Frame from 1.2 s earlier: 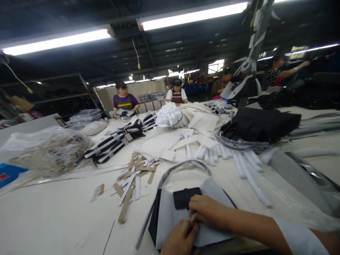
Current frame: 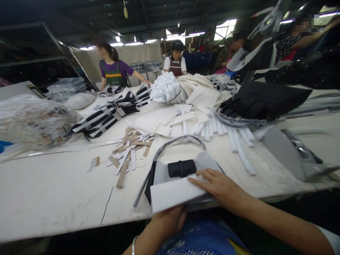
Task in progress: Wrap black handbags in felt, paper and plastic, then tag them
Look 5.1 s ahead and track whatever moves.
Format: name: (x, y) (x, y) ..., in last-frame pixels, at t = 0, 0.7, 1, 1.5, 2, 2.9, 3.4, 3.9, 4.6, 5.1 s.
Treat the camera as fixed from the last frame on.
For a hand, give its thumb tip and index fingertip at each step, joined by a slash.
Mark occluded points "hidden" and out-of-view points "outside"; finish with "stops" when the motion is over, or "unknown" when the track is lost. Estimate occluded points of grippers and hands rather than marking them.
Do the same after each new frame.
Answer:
white rectangular foam pad: (178, 193) (184, 183) (184, 184) (185, 184) (185, 186) (182, 182) (182, 180) (183, 177) stops
white foam tube: (243, 154) (243, 154) (243, 154) (243, 154) (243, 154) (243, 154) (263, 150) (204, 199) hidden hidden
left hand: (183, 210)/(187, 195) (184, 211)/(190, 194) (186, 209)/(192, 197) (186, 200)/(194, 188) (191, 201)/(193, 187) (193, 196)/(195, 181) (174, 186)/(194, 179) (182, 187)/(194, 176) (187, 192)/(194, 177) (186, 190)/(195, 179)
right hand: (208, 186)/(188, 179) (206, 189)/(186, 185) (207, 189)/(187, 184) (211, 186)/(194, 179) (229, 190)/(228, 178) (231, 162)/(232, 168) (275, 171)/(273, 164) (231, 199)/(217, 192) (220, 189)/(210, 184) (218, 183)/(207, 178)

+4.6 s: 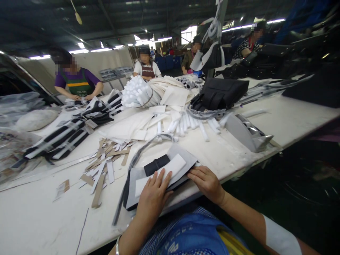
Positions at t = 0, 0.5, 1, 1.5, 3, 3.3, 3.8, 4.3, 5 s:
black handbag with felt cover: (160, 177) (161, 176) (162, 176) (160, 177) (156, 172) (156, 171) (152, 172) (153, 173) (156, 177)
white rectangular foam pad: (160, 176) (162, 177) (163, 176) (159, 178) (152, 175) (152, 175) (146, 173) (150, 170) (156, 179)
translucent white paper strip: hidden hidden hidden hidden (239, 167) (213, 171) (192, 172) (192, 190) (170, 149)
left hand: (167, 189)/(171, 173) (166, 187)/(172, 175) (172, 183)/(179, 170) (168, 184)/(179, 170) (162, 181)/(170, 170) (163, 180)/(170, 169) (159, 178)/(163, 163) (160, 178)/(166, 161) (170, 185)/(175, 174)
right hand: (194, 177)/(185, 175) (192, 172)/(181, 171) (202, 171)/(198, 163) (195, 171)/(188, 170) (228, 143)/(223, 144) (210, 171)/(206, 169) (181, 171)/(178, 165) (180, 172)/(177, 168) (162, 146)/(163, 145)

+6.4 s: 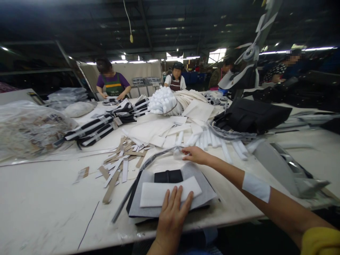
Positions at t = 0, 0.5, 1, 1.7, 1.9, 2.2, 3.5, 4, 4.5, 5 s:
translucent white paper strip: (189, 164) (187, 161) (188, 162) (195, 184) (196, 188) (197, 190) (198, 194) (218, 235) (215, 240) (216, 250)
left hand: (185, 206)/(192, 193) (186, 205)/(192, 193) (185, 206)/(192, 193) (183, 204)/(189, 193) (181, 204)/(188, 191) (181, 205)/(192, 192) (199, 206)/(198, 194) (194, 204)/(199, 195) stops
right hand: (182, 158)/(181, 153) (176, 151)/(179, 153) (189, 159)/(184, 159) (209, 208)/(195, 205) (211, 217)/(198, 210) (210, 218)/(198, 210) (205, 199)/(201, 200) (227, 233)/(218, 219) (221, 238)/(207, 232) (219, 248)/(207, 244)

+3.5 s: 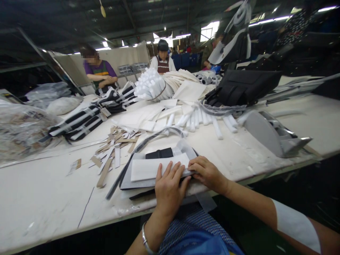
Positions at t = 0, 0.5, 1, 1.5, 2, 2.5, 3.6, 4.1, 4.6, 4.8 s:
translucent white paper strip: (186, 166) (205, 197) (203, 202) (201, 209) (188, 166) (186, 169) (186, 164) stops
piece of clear tape: hidden hidden hidden hidden hidden hidden hidden (289, 133) (309, 121) (312, 135)
left hand: (187, 177)/(186, 166) (182, 175)/(187, 167) (182, 175)/(186, 167) (182, 177)/(187, 168) (182, 177)/(185, 171) (179, 179)/(182, 172) (179, 178)/(186, 167) stops
right hand: (193, 170)/(189, 171) (215, 195)/(205, 185) (208, 200)/(195, 197) (204, 206)/(193, 205) (184, 165)/(181, 167) (182, 166)/(183, 166) (223, 138)/(223, 135) (278, 125)/(283, 132) (316, 110)/(312, 119) (325, 129)/(322, 135)

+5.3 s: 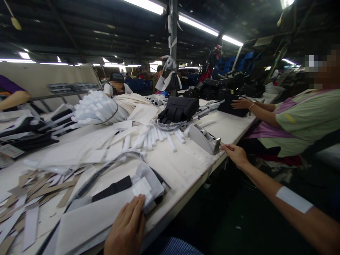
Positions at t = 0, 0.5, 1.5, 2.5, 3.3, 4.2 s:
black handbag with felt cover: (110, 208) (106, 214) (111, 214) (108, 214) stops
white rectangular foam pad: (104, 216) (103, 216) (113, 210) (110, 210) (110, 211) (111, 204)
translucent white paper strip: (143, 190) (140, 192) (136, 198) (136, 193) (139, 194) (135, 190)
piece of clear tape: (221, 147) (222, 156) (140, 191) (139, 187) (141, 190) hidden
left hand: (140, 212)/(144, 197) (139, 213)/(144, 197) (138, 212)/(143, 197) (137, 216)/(146, 200) (138, 216)/(146, 200) (121, 232)/(124, 211)
right hand: (222, 146)/(221, 148) (225, 159)/(222, 158) (140, 193)/(140, 192) (138, 190)/(138, 177) (140, 195)/(123, 175) (150, 209)/(133, 197)

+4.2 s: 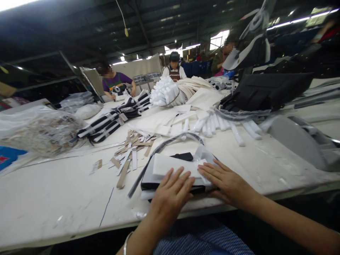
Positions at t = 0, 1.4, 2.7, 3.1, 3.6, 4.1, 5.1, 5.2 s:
black handbag with felt cover: (178, 174) (176, 170) (170, 159) (192, 158) (198, 178) (199, 178) (202, 174) (201, 174)
white rectangular foam pad: (181, 168) (177, 165) (170, 156) (190, 156) (202, 177) stops
translucent white paper strip: (203, 166) (195, 150) stops
translucent white paper strip: hidden hidden (221, 216) (207, 221) (184, 151) (177, 157) (179, 149) (178, 148)
left hand: (190, 192)/(194, 178) (166, 187)/(167, 174) (164, 180)/(163, 164) (181, 178)/(185, 165) (200, 193)/(208, 182) stops
right hand: (210, 189)/(198, 171) (210, 194)/(203, 186) (197, 190)/(189, 173) (195, 197)/(189, 192) (186, 152)/(186, 150) (175, 147)/(176, 147) (169, 140)/(173, 138) (169, 138)/(171, 137)

